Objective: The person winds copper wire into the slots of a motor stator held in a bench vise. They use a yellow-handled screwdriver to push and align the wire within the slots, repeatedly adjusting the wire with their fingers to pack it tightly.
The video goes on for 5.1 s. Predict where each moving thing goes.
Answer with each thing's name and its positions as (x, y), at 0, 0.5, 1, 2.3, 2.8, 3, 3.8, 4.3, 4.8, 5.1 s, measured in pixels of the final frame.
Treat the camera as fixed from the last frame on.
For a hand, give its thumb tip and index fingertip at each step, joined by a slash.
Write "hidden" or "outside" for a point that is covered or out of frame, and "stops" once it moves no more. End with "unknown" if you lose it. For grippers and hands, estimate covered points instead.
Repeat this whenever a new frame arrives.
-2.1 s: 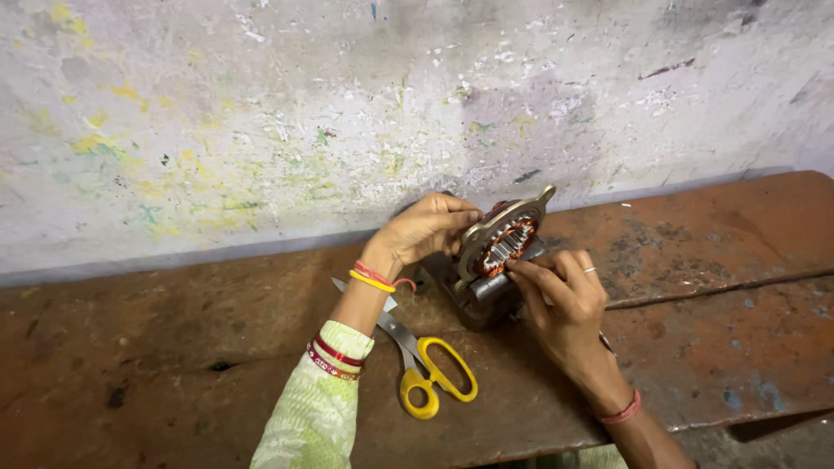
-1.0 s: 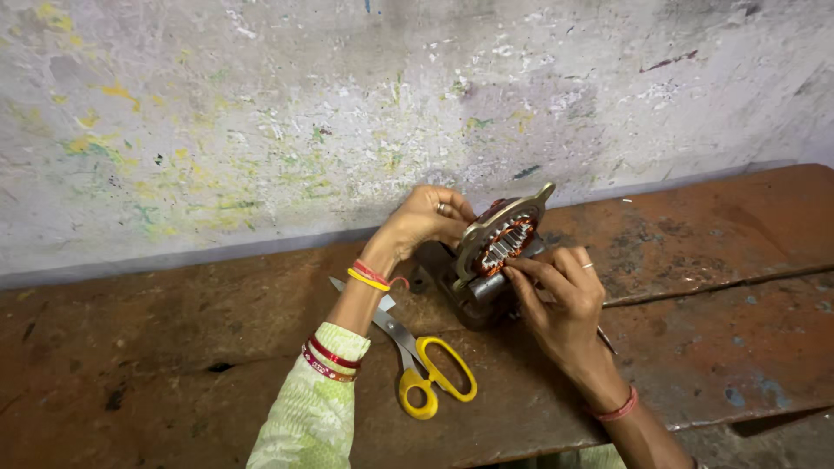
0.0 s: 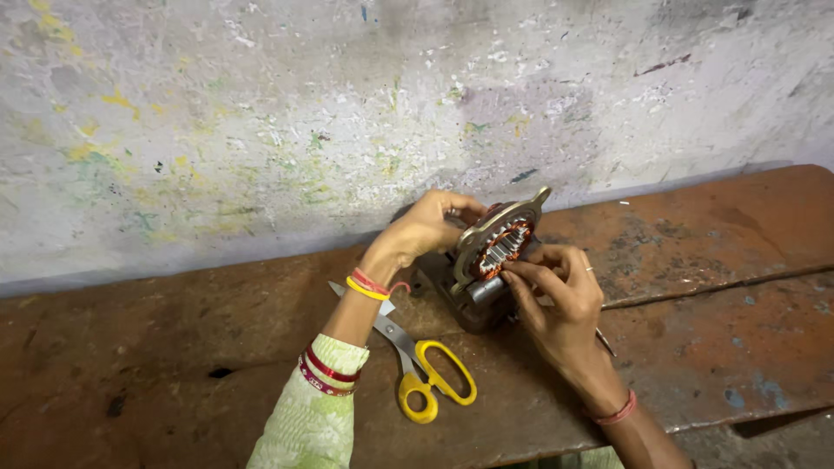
thin copper wire strand: (499, 267) (500, 265) (499, 267) (502, 266) (506, 266) (508, 266) (513, 261) (522, 261) (530, 264) (529, 268)
left hand: (473, 242)/(490, 219) (472, 224)/(464, 227) (473, 243)/(483, 238) (474, 245)/(485, 238) (474, 246)/(488, 237) (475, 243)/(489, 230) stops
right hand: (507, 273)/(512, 260) (509, 270)/(512, 259) (509, 272)/(512, 260) (511, 276)/(511, 259) (519, 272)/(514, 261) (526, 275)/(517, 263) (521, 266)/(523, 256) (532, 263)/(536, 256) (537, 268)/(545, 266) (537, 275)/(545, 275)

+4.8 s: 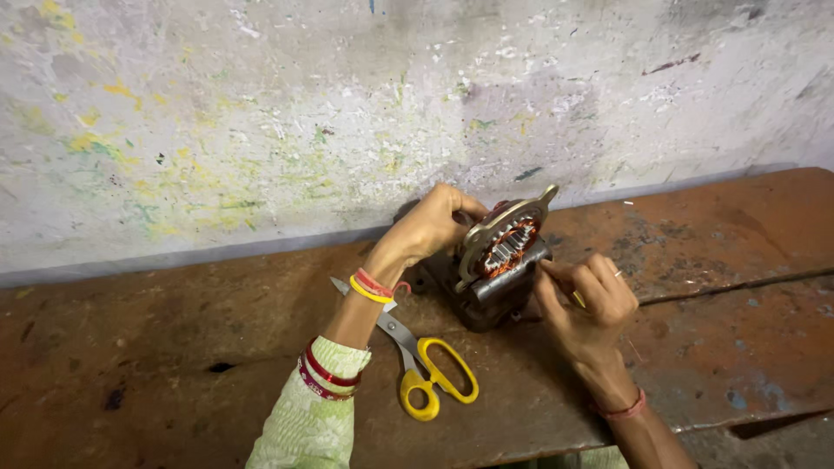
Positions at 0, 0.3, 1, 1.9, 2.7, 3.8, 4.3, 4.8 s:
thin copper wire strand: (534, 263) (533, 267) (536, 271) (558, 299) (516, 269) (506, 267) stops
left hand: (472, 241)/(494, 223) (476, 240)/(494, 224) (477, 241)/(500, 217) (478, 244)/(491, 234) (473, 241)/(493, 227) (475, 236)/(488, 239) stops
right hand: (542, 267)/(550, 265) (542, 274)/(550, 275) (549, 280)/(558, 289) (610, 343)/(614, 354) (537, 281)/(531, 266) (518, 266)/(519, 258) (526, 290)/(516, 263) (529, 287)/(518, 262)

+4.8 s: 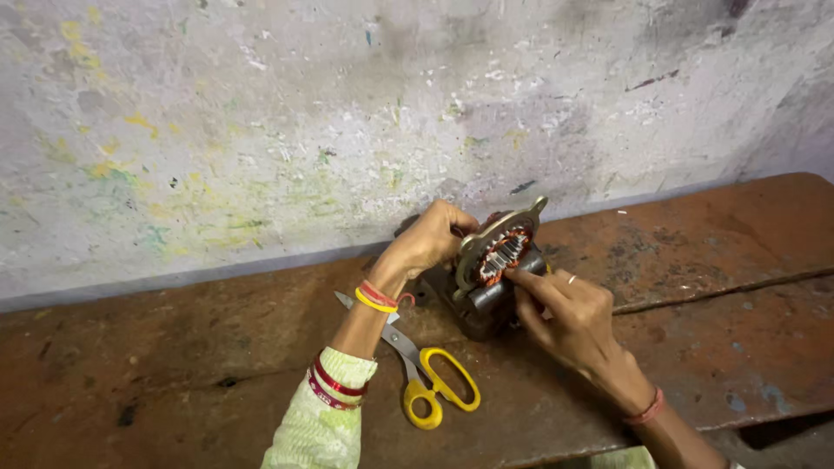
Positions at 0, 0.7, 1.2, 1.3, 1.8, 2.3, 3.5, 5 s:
thin copper wire strand: (503, 272) (499, 270) (498, 274) (498, 274) (516, 268) (513, 265) (519, 296) (497, 244)
left hand: (473, 252)/(487, 247) (479, 250)/(485, 248) (474, 251)/(483, 249) (474, 252)/(483, 249) (470, 248)/(489, 243) (472, 250)/(488, 245) (536, 335)/(548, 313) (475, 247)/(491, 245)
right hand: (524, 292)/(511, 269) (519, 293)/(509, 266) (517, 298)/(503, 272) (518, 298)/(504, 271) (523, 285)/(525, 264) (538, 294)/(520, 261) (569, 346)/(567, 325) (507, 244)/(509, 240)

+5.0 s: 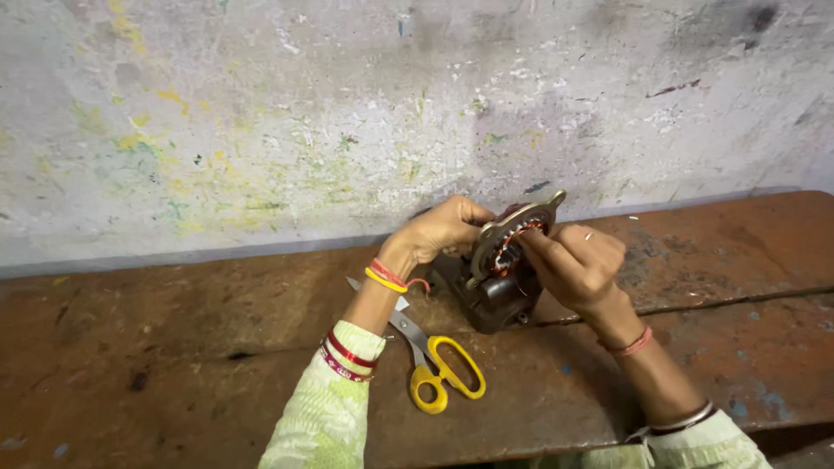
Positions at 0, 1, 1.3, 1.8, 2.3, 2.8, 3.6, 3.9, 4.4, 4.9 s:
thin copper wire strand: (512, 236) (506, 272) (514, 267) (509, 267) stops
left hand: (490, 240)/(505, 239) (495, 229)/(502, 230) (493, 221)/(500, 224) (497, 221)/(497, 220) (495, 225)/(499, 223) (498, 214)/(492, 222) (489, 217)/(499, 225) (494, 220)/(505, 222) (492, 233)/(510, 213) (495, 234)/(506, 225)
right hand: (523, 235)/(526, 230) (516, 271)/(517, 261) (521, 265)/(532, 253) (519, 267)/(519, 260) (518, 269)/(513, 259) (517, 266)/(519, 256) stops

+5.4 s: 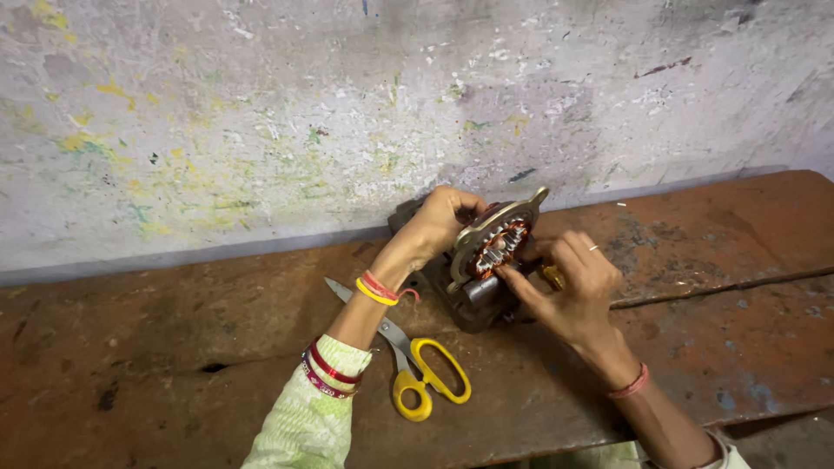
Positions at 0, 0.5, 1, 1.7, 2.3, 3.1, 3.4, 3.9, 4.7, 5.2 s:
thin copper wire strand: (496, 267) (512, 264) (529, 265) (553, 287) (523, 273) (514, 268) (508, 263) (510, 261) (505, 268) (513, 259)
left hand: (494, 243)/(492, 232) (487, 239)/(495, 229) (482, 236)/(492, 227) (479, 239)/(491, 229) stops
right hand: (506, 262)/(536, 258) (521, 272)/(525, 259) (537, 269)/(545, 264) (579, 293)/(586, 294) (544, 334)/(558, 254) (536, 282)/(527, 266) (526, 273)/(516, 257) (533, 283)/(517, 255) (526, 285)/(511, 263) (535, 293)/(522, 257)

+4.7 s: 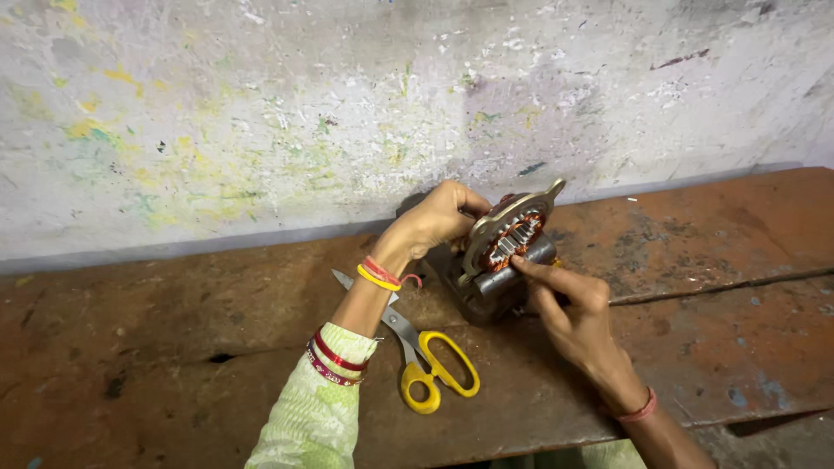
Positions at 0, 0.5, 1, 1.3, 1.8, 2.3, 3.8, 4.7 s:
thin copper wire strand: (512, 261) (521, 252) (521, 254) (521, 252) (555, 282) (573, 313) (503, 230) (495, 233)
left hand: (480, 236)/(498, 229) (482, 233)/(499, 229) (481, 229)/(496, 223) (468, 221)/(474, 210) (534, 321)/(564, 292) (532, 307)/(540, 295) (485, 226)/(503, 220) (492, 213)/(501, 214)
right hand: (534, 278)/(520, 256) (543, 286)/(531, 250) (543, 294)/(526, 252) (542, 293)/(530, 250) (547, 308)/(550, 283) (620, 330)/(614, 309) (509, 232)/(518, 230) (511, 277)/(536, 259)

